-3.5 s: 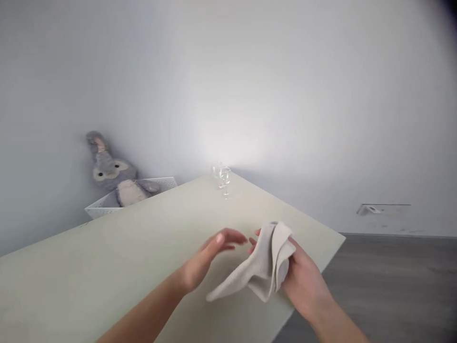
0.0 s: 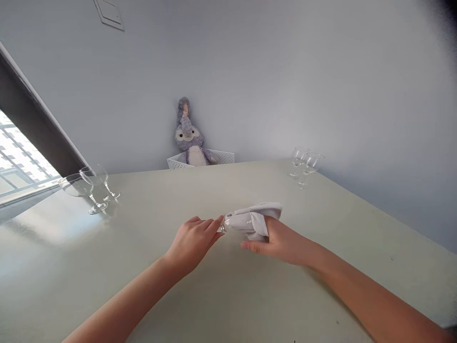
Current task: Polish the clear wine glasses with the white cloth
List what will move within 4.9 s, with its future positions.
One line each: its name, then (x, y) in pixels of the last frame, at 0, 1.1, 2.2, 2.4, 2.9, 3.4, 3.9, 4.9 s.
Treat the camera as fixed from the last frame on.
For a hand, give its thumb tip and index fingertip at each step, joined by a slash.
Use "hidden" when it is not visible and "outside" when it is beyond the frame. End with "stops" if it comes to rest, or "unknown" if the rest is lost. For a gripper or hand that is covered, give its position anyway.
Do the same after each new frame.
white cloth: (254, 221) (264, 227) (256, 217) (255, 224) (265, 210) (262, 229) (282, 204) (251, 230)
clear wine glass: (232, 224) (245, 242) (230, 216) (231, 226) (231, 219) (228, 216) (224, 207) (233, 213)
left hand: (222, 231)/(224, 221) (231, 246)/(231, 243) (216, 225)/(217, 219) (216, 228)/(221, 221) (215, 227)/(215, 221) (211, 222)/(214, 214) (212, 218)/(212, 213) (218, 219)/(218, 213)
right hand: (245, 247)/(232, 224) (266, 259)/(267, 249) (251, 252)/(237, 224) (248, 264)/(230, 227) (254, 222)/(252, 221) (251, 224)/(242, 223) (280, 198)/(265, 190) (254, 208)/(241, 209)

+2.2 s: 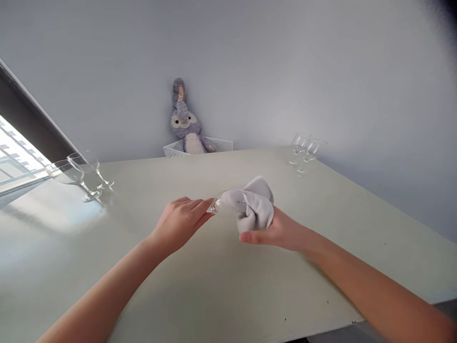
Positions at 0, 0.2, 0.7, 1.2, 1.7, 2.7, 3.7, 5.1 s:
white cloth: (251, 204) (250, 211) (261, 197) (257, 215) (279, 190) (246, 217) (237, 217) (239, 239)
clear wine glass: (225, 203) (226, 213) (226, 206) (223, 203) (219, 194) (228, 200) (223, 184) (222, 207)
left hand: (210, 212)/(211, 206) (210, 215)/(215, 208) (210, 214)/(210, 209) (206, 209)/(209, 201) (206, 206)/(206, 200) (213, 206)/(213, 200) (218, 193)/(237, 193) (208, 193)/(220, 179)
right hand: (244, 238)/(232, 211) (241, 249)/(225, 213) (249, 208)/(247, 208) (246, 210)/(238, 210) (276, 184)/(262, 176) (250, 196)/(236, 196) (233, 209)/(225, 218) (234, 212)/(233, 235)

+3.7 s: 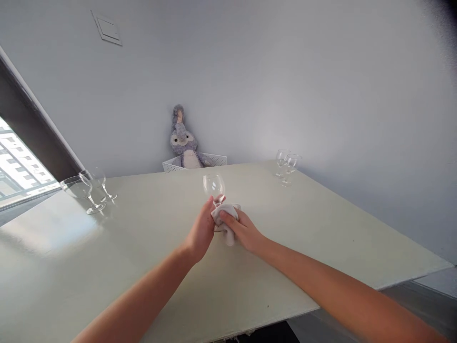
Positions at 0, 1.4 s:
white cloth: (226, 219) (228, 237)
clear wine glass: (215, 192) (213, 209)
left hand: (211, 199)/(228, 200) (202, 197)/(212, 187)
right hand: (222, 211)/(217, 221) (223, 214)/(223, 234)

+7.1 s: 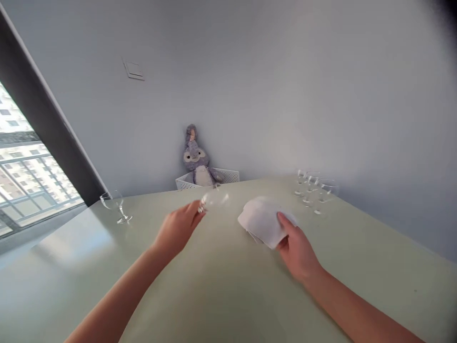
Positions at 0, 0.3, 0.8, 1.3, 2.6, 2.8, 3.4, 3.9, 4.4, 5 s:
white cloth: (264, 221) (256, 240) (255, 248) (258, 236) (249, 251) (248, 254) (259, 251) (245, 234) (259, 260) (260, 275)
clear wine glass: (212, 201) (231, 242) (231, 250) (236, 252) (232, 263) (232, 268) (242, 265) (230, 278) (251, 276) (230, 240)
left hand: (202, 214)/(201, 213) (217, 249)/(221, 243) (217, 256)/(224, 246) (219, 256)/(224, 246) (227, 280)/(214, 294) (226, 286)/(209, 293) (236, 283)/(226, 297) (235, 283)/(221, 296) (235, 280)/(231, 283) (210, 251)/(214, 247)
right hand: (278, 213)/(270, 213) (253, 240)/(247, 249) (246, 283)/(232, 257) (260, 272)/(270, 266) (251, 250)/(252, 273) (244, 286)/(249, 291) (267, 229)/(268, 264) (242, 292)/(226, 275) (257, 238)/(257, 267) (256, 243)/(250, 249)

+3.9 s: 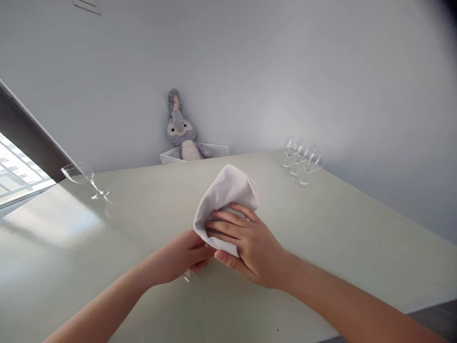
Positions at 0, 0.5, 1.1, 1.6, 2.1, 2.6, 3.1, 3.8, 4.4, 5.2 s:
white cloth: (226, 200) (239, 225) (239, 239) (223, 227) (211, 220) (237, 226) (245, 243) (232, 231) (216, 243) (230, 253)
clear wine glass: (208, 243) (231, 240) (212, 208) (203, 200) (211, 222) (232, 240) (231, 234) (187, 196) (193, 204) (199, 217)
left hand: (214, 247)/(199, 259) (215, 244)/(211, 248) (190, 220)/(195, 217) (195, 217)/(192, 222) (189, 239)/(194, 246) (213, 239)/(214, 236) (210, 235)/(209, 238) (188, 208)/(189, 200) (202, 218)/(206, 200) (208, 227)/(215, 206)
right hand: (218, 255)/(203, 241) (238, 204)/(236, 232) (238, 210)/(231, 216) (224, 244)/(211, 225) (209, 243)/(196, 223) (234, 205)/(243, 232) (238, 204)/(233, 218) (246, 202)/(235, 199) (217, 239)/(209, 244) (219, 234)/(230, 249)

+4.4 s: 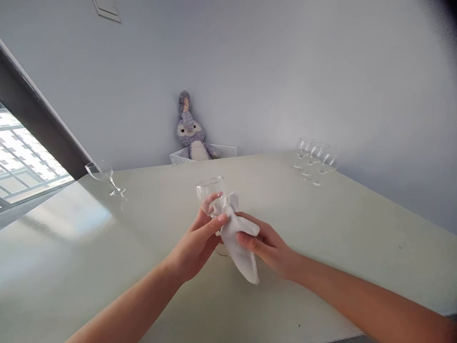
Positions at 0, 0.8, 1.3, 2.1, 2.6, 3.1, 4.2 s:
white cloth: (239, 236) (253, 246) (259, 234) (243, 227) (266, 236) hidden (244, 211)
clear wine glass: (214, 200) (220, 212) (224, 214) (203, 204) (231, 228) (228, 230) (218, 243)
left hand: (224, 213)/(225, 197) (230, 222)/(233, 203) (234, 222)/(233, 205) (220, 218)/(212, 192) (250, 248)/(242, 215) (250, 250)/(238, 215) (244, 244)/(235, 215)
right hand: (240, 233)/(231, 238) (242, 228)/(251, 243) (254, 203)/(255, 219) (256, 198)/(247, 207) (259, 204)/(258, 216) unknown

